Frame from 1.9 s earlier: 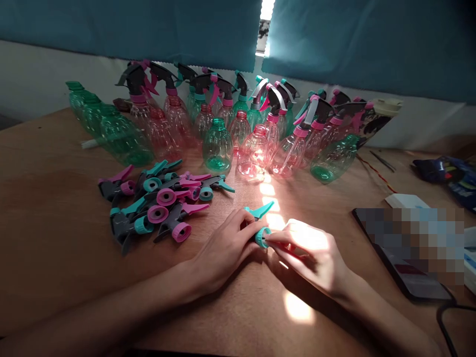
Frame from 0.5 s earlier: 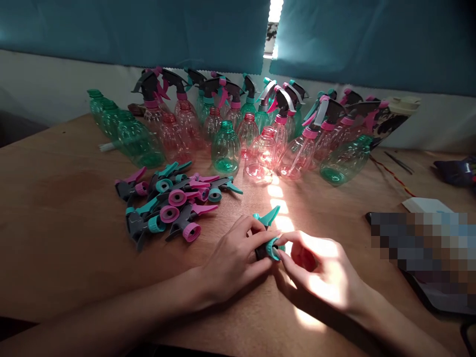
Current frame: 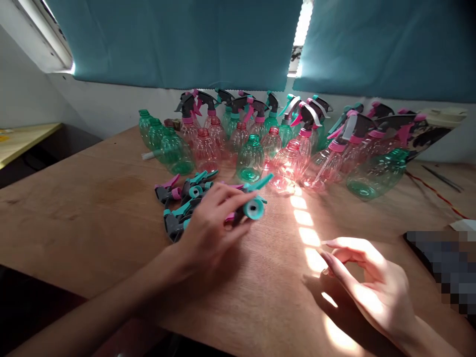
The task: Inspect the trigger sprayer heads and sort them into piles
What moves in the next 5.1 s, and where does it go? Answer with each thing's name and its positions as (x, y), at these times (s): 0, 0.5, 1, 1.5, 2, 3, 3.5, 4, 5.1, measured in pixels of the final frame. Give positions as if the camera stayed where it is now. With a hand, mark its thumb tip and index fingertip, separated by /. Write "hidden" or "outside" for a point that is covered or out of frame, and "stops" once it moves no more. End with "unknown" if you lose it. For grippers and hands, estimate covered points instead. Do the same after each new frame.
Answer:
teal and grey trigger sprayer head: (248, 202) (184, 189) hidden hidden hidden hidden hidden hidden hidden
teal and grey trigger sprayer head: (176, 222) (176, 222) (176, 240) (165, 254) (202, 244) (279, 229) (281, 236) stops
pink and grey trigger sprayer head: (215, 224) (215, 224) (215, 229) (206, 234) (210, 231) (218, 224) stops
pink and grey trigger sprayer head: (201, 216) (201, 216) (201, 216) (192, 224) (192, 222) (190, 218) stops
teal and grey trigger sprayer head: (245, 196) (245, 196) (245, 196) (249, 210) (250, 207) (252, 201) stops
left hand: (251, 217)/(258, 195) (182, 203)/(193, 189) (179, 251)/(187, 234) (172, 272)/(174, 247) (202, 260)/(213, 236) (282, 243)/(290, 231) (286, 251)/(291, 241) (286, 252)/(299, 243) (287, 251)/(298, 239)
right hand: (321, 275)/(315, 254) (302, 272)/(302, 265) (217, 274)/(220, 221) (190, 248)/(194, 210) (239, 242)/(230, 224) (299, 242)/(289, 238) (295, 251)/(284, 245) (299, 261)/(294, 250) (299, 250)/(298, 252)

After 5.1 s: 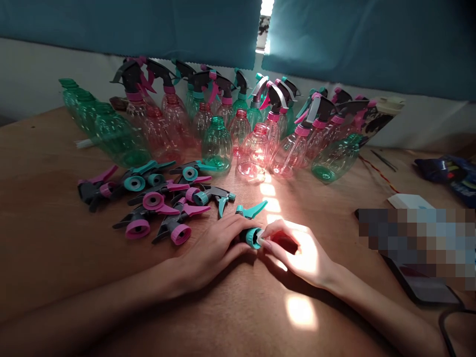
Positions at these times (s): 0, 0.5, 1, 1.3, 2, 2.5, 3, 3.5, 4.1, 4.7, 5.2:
teal and grey trigger sprayer head: (250, 231) (249, 229) (249, 232) (252, 234) (250, 233) (250, 234) (249, 235) (251, 233) (254, 234) (257, 236) (309, 209)
left hand: (252, 246)/(263, 232) (252, 243)/(258, 230) (255, 250)/(260, 233) (252, 250)/(261, 236) (254, 249)/(261, 236) (253, 250)/(262, 235) (255, 250)/(263, 238) (255, 248)/(264, 233) (259, 250)/(265, 235) (261, 254)/(268, 234) (314, 232)/(323, 218)
right hand: (263, 243)/(263, 245) (277, 216)/(275, 220) (275, 229)/(276, 236) (257, 241)/(270, 243) (260, 255)/(256, 241) (266, 251)/(259, 240) (261, 254)/(254, 241) (267, 248)/(260, 238) (262, 249)/(257, 241) (271, 249)/(265, 240) (366, 185)/(348, 196)

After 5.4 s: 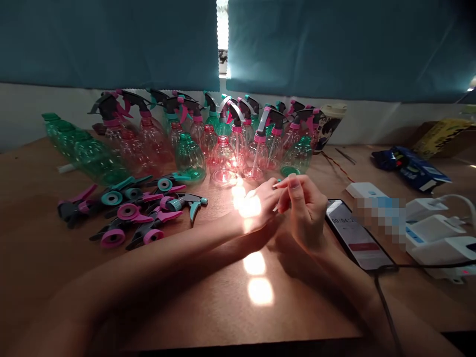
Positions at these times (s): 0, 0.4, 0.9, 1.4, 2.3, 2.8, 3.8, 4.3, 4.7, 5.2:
teal and grey trigger sprayer head: (272, 199) (285, 186) (281, 191) (276, 203) (281, 197) stops
pink and grey trigger sprayer head: (147, 229) (147, 229) (147, 229) (143, 246) (217, 248) (221, 230) (221, 228) (224, 231) stops
right hand: (292, 180)/(279, 191) (266, 192)/(266, 197) (268, 198)/(277, 193) (264, 206)/(273, 199) (228, 246)/(224, 246) (230, 242)/(220, 232) (224, 250)/(226, 233) (225, 253)/(228, 235) (226, 254)/(223, 239) (228, 245)/(224, 236)

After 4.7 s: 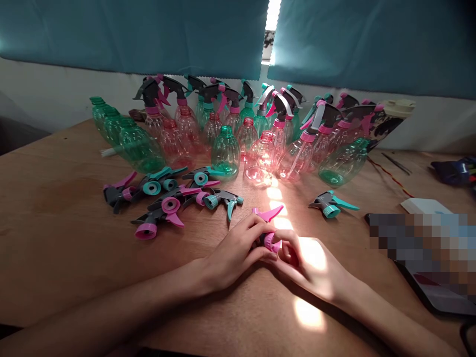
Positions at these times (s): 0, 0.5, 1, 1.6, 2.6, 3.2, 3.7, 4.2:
pink and grey trigger sprayer head: (268, 237) (267, 233) (262, 231) (264, 230) (266, 237) (260, 227) stops
left hand: (270, 250)/(279, 238) (271, 245)/(281, 235) (268, 244)/(275, 230) (269, 245)/(277, 232) (273, 251)/(281, 241) (267, 241)/(269, 229) stops
right hand: (271, 261)/(266, 243) (273, 251)/(265, 239) (283, 243)/(277, 231) (283, 247)/(268, 233) (280, 248)/(268, 246) (292, 234)/(295, 236) (283, 232)/(292, 230) (290, 225)/(287, 240)

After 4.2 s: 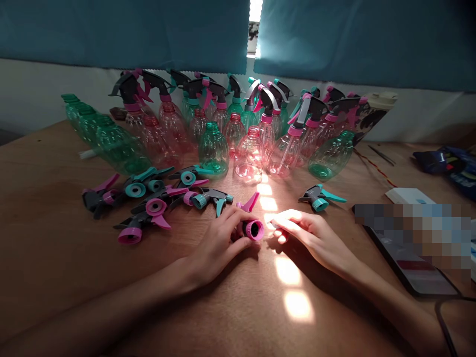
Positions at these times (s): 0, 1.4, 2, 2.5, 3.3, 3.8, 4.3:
pink and grey trigger sprayer head: (251, 226) (261, 239) (263, 240) (260, 237) (257, 234) (256, 233) (268, 234)
left hand: (256, 242)/(258, 228) (262, 252)/(273, 234) (264, 252)/(275, 236) (261, 249)/(273, 231) (260, 249)/(268, 233) (259, 248)/(265, 232) (256, 247)/(268, 213)
right hand: (277, 222)/(275, 237) (278, 251)/(269, 244) (274, 254)/(267, 246) (277, 251)/(268, 243) (265, 244)/(262, 239) (273, 244)/(271, 243) (259, 247)/(263, 225)

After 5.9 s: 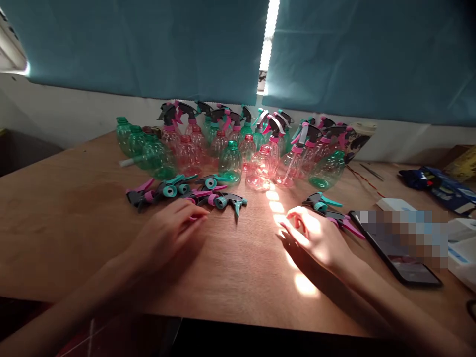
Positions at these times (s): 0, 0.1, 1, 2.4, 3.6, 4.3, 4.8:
pink and grey trigger sprayer head: hidden (171, 224) (214, 252) (188, 183) (271, 232) (265, 223) (268, 224)
teal and grey trigger sprayer head: (210, 182) (210, 182) (210, 182) (226, 194) (229, 191) stops
left hand: (204, 220)/(207, 217) (178, 212)/(184, 207) (220, 264)/(220, 256) (185, 177)/(187, 187) (274, 244)/(273, 237) (268, 235)/(268, 227) (270, 233)/(277, 227)
right hand: (286, 224)/(288, 227) (271, 229)/(272, 230) (244, 217)/(243, 206) (221, 192)/(225, 191) (284, 214)/(282, 213) (274, 245)/(268, 225) (271, 244)/(267, 223)

